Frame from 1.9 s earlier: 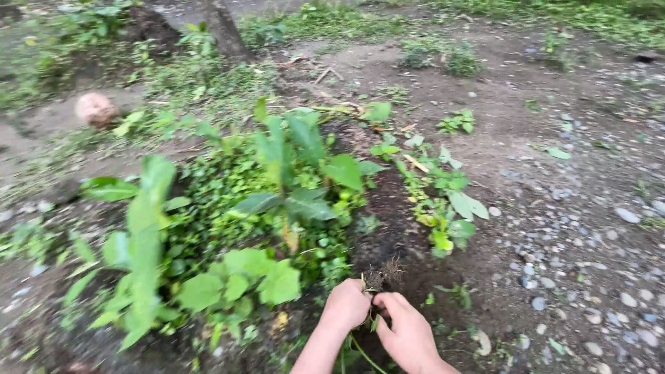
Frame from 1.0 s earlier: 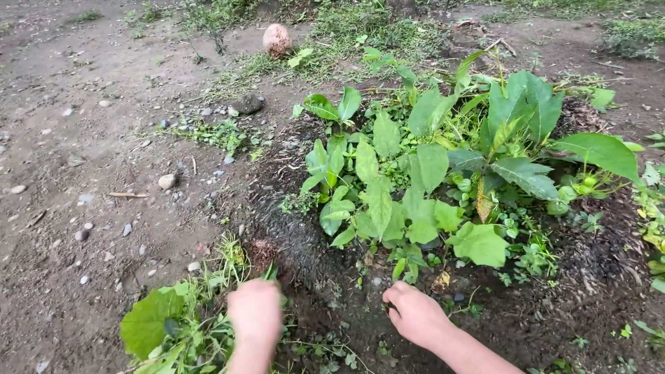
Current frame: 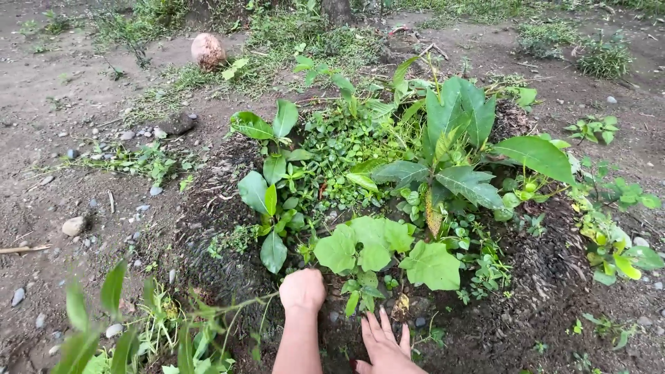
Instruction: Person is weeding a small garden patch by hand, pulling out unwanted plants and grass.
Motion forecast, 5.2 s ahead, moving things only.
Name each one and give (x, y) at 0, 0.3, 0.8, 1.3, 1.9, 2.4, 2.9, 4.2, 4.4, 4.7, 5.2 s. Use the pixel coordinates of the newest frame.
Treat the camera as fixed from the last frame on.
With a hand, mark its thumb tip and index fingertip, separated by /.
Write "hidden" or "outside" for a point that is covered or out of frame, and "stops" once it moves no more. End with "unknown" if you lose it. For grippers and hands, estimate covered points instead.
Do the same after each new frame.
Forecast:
tall weed with long stem and pointed leaves: (156, 327) (161, 344) outside outside outside stops
light green plant with broad lobed leaves: (382, 255) (382, 255) (382, 255) (382, 255) (382, 255) (382, 255) (376, 250) (429, 283) (423, 273) (426, 272) (433, 271)
left hand: (306, 288)/(314, 295) (308, 295)/(317, 299) (312, 310)/(318, 311) (164, 371)/outside (338, 340)/(342, 331) (370, 328)/(374, 313) (370, 293)/(367, 281) (393, 299)/(398, 296) (397, 291)/(405, 286) (402, 284)/(410, 278) (400, 284)/(408, 278)
right hand: (349, 366)/(362, 321) (352, 359)/(361, 319) (356, 366)/(361, 317) (362, 360)/(351, 323) (392, 325)/(384, 316) (405, 332)/(396, 332) (387, 303)/(375, 294) (410, 287)/(413, 290) (406, 288)/(411, 298) (406, 291)/(411, 301) (408, 294)/(410, 302)

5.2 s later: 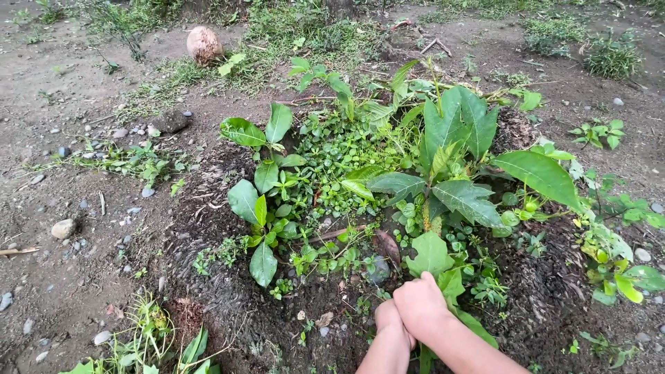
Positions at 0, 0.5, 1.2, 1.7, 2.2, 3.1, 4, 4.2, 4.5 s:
light green plant with broad lobed leaves: (436, 286) (438, 265) outside hidden hidden hidden outside outside hidden
thin creeping weed sprigs: (330, 255) (330, 255) (330, 255) (330, 255) (313, 237) (259, 294) hidden hidden hidden
seedling with blue-green oval leaves: (257, 226) (257, 226) (257, 226) (257, 226) (257, 226) (257, 226) (257, 226) (257, 226) (259, 204)
left hand: (401, 293)/(410, 288) (386, 267)/(397, 260) outside (322, 309)/(330, 307) (341, 267)/(339, 252) (289, 272)/(286, 277) (243, 328)/(249, 322) (294, 280)/(295, 268) (298, 244)/(291, 223)
right hand: (409, 303)/(410, 312) (393, 278)/(400, 280) (301, 320)/(286, 308) (351, 316)/(351, 320) (376, 300)/(365, 296) (318, 294)/(315, 267) (292, 307)/(282, 292) (320, 287)/(311, 278) (316, 268)/(307, 264)

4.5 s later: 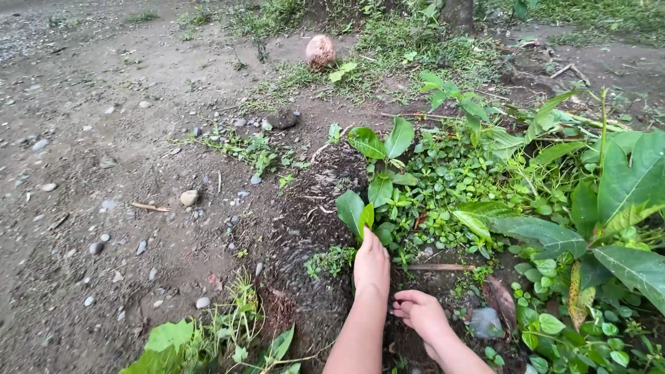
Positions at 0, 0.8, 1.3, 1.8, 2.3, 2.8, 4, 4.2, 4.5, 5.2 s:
seedling with blue-green oval leaves: (362, 223) (370, 272) (366, 272) (366, 275) (370, 279) (390, 288) hidden hidden hidden hidden
small tuft of tiny-leaved weed: (329, 262) (329, 262) (329, 262) (329, 262) (329, 262) (329, 262) (313, 272) (310, 264) (320, 273) (254, 323)
left hand: (390, 273)/(385, 247) (377, 279)/(364, 273) (373, 273)/(372, 271) (379, 284)/(380, 278) (380, 285)/(385, 282) (392, 292)/(399, 295) (338, 267)/(334, 245) (355, 258)/(327, 243) (337, 263)/(344, 268) (270, 319)/(273, 334)
right hand: (403, 303)/(393, 295) (374, 265)/(376, 273) (385, 281)/(385, 288) (388, 289)/(385, 299) (396, 297)/(385, 301) (414, 310)/(407, 315) (364, 317)/(359, 314) (372, 310)/(365, 308) (375, 300)/(370, 296) (349, 290)/(344, 286)

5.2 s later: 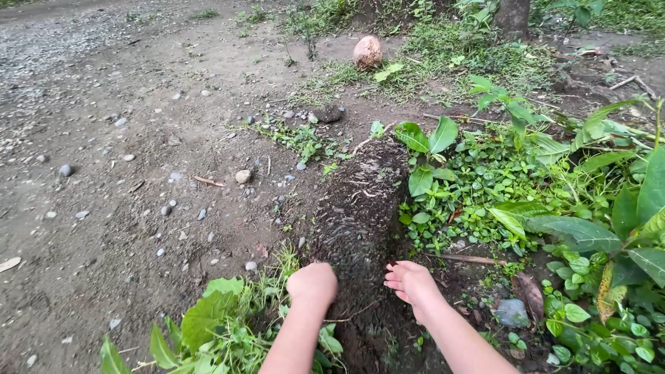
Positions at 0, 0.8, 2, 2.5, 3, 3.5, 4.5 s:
bunch of small round-leaved weeds: (582, 327) (582, 327) (642, 329) (636, 336) outside (656, 342) (607, 329)
left hand: (320, 284)/(321, 298) (306, 322)/(308, 316) (587, 352)/(611, 334) (586, 328)/(581, 343) (615, 373)/(613, 337) (612, 365)/(628, 361) (593, 365)/outside
right hand: (394, 268)/(387, 265) (334, 334)/(318, 323) (626, 351)/(620, 350) (618, 355)/(614, 336) outside/(645, 313) outside outside

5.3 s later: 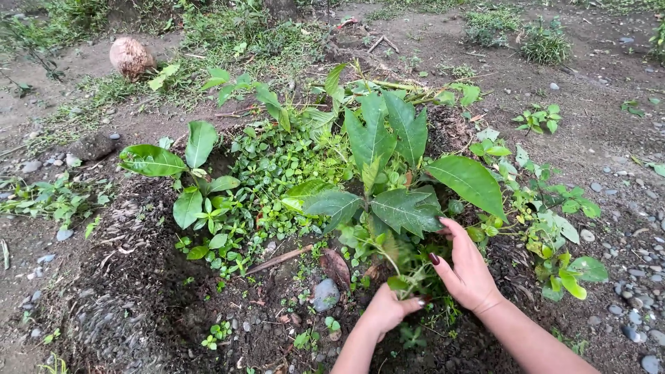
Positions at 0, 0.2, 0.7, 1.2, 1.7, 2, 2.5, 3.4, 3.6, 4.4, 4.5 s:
bunch of small round-leaved weeds: (400, 268) (416, 279) (395, 272) (413, 293) (397, 314) (408, 302) (384, 271) (176, 332) outside outside outside
left hand: (423, 300)/(420, 285) (431, 306)/(428, 294) (407, 297)/(401, 287) (399, 337)/(405, 312) (396, 336)/(398, 332) (402, 328)/(406, 324) (385, 302)/(395, 292) outside outside (298, 311)/(300, 304) (322, 295)/(326, 288)
right hand: (434, 257)/(441, 221) (433, 256)/(444, 218) (434, 256)/(447, 218) (434, 257)/(448, 217) (406, 359)/(385, 278) (428, 295)/(398, 269) (409, 298)/(402, 250) outside/(137, 367) outside (320, 289)/(307, 276) (339, 279)/(325, 268)

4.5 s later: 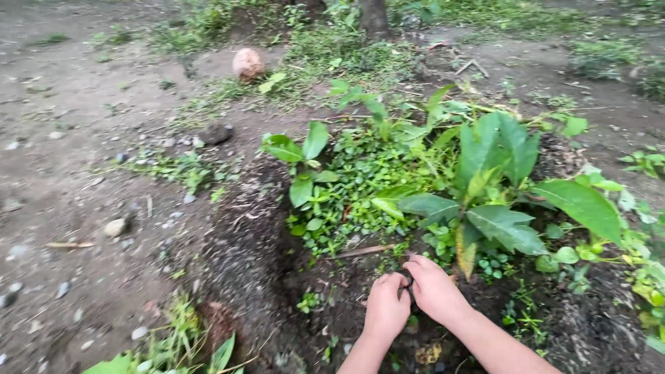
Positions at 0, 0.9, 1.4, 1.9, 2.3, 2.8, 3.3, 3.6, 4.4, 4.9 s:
large plant with dark serrated leaves: hidden (560, 257) (547, 288) (567, 316) (459, 339) outside outside outside hidden hidden
left hand: (400, 293)/(404, 287) (460, 257)/(469, 257) (449, 285)/(454, 291) (448, 283)/(453, 287) (365, 255)/(370, 258) (197, 329)/(200, 343) outside (315, 298)/(307, 296) (375, 247)/(342, 225) (381, 235)/(349, 202)
right hand: (416, 282)/(403, 270) (482, 270)/(480, 274) (475, 291)/(465, 296) (486, 312)/(494, 304) (379, 299)/(383, 297) outside/(224, 364) outside/(236, 358) (339, 315)/(337, 285) (402, 257)/(400, 241) (406, 258)/(398, 242)

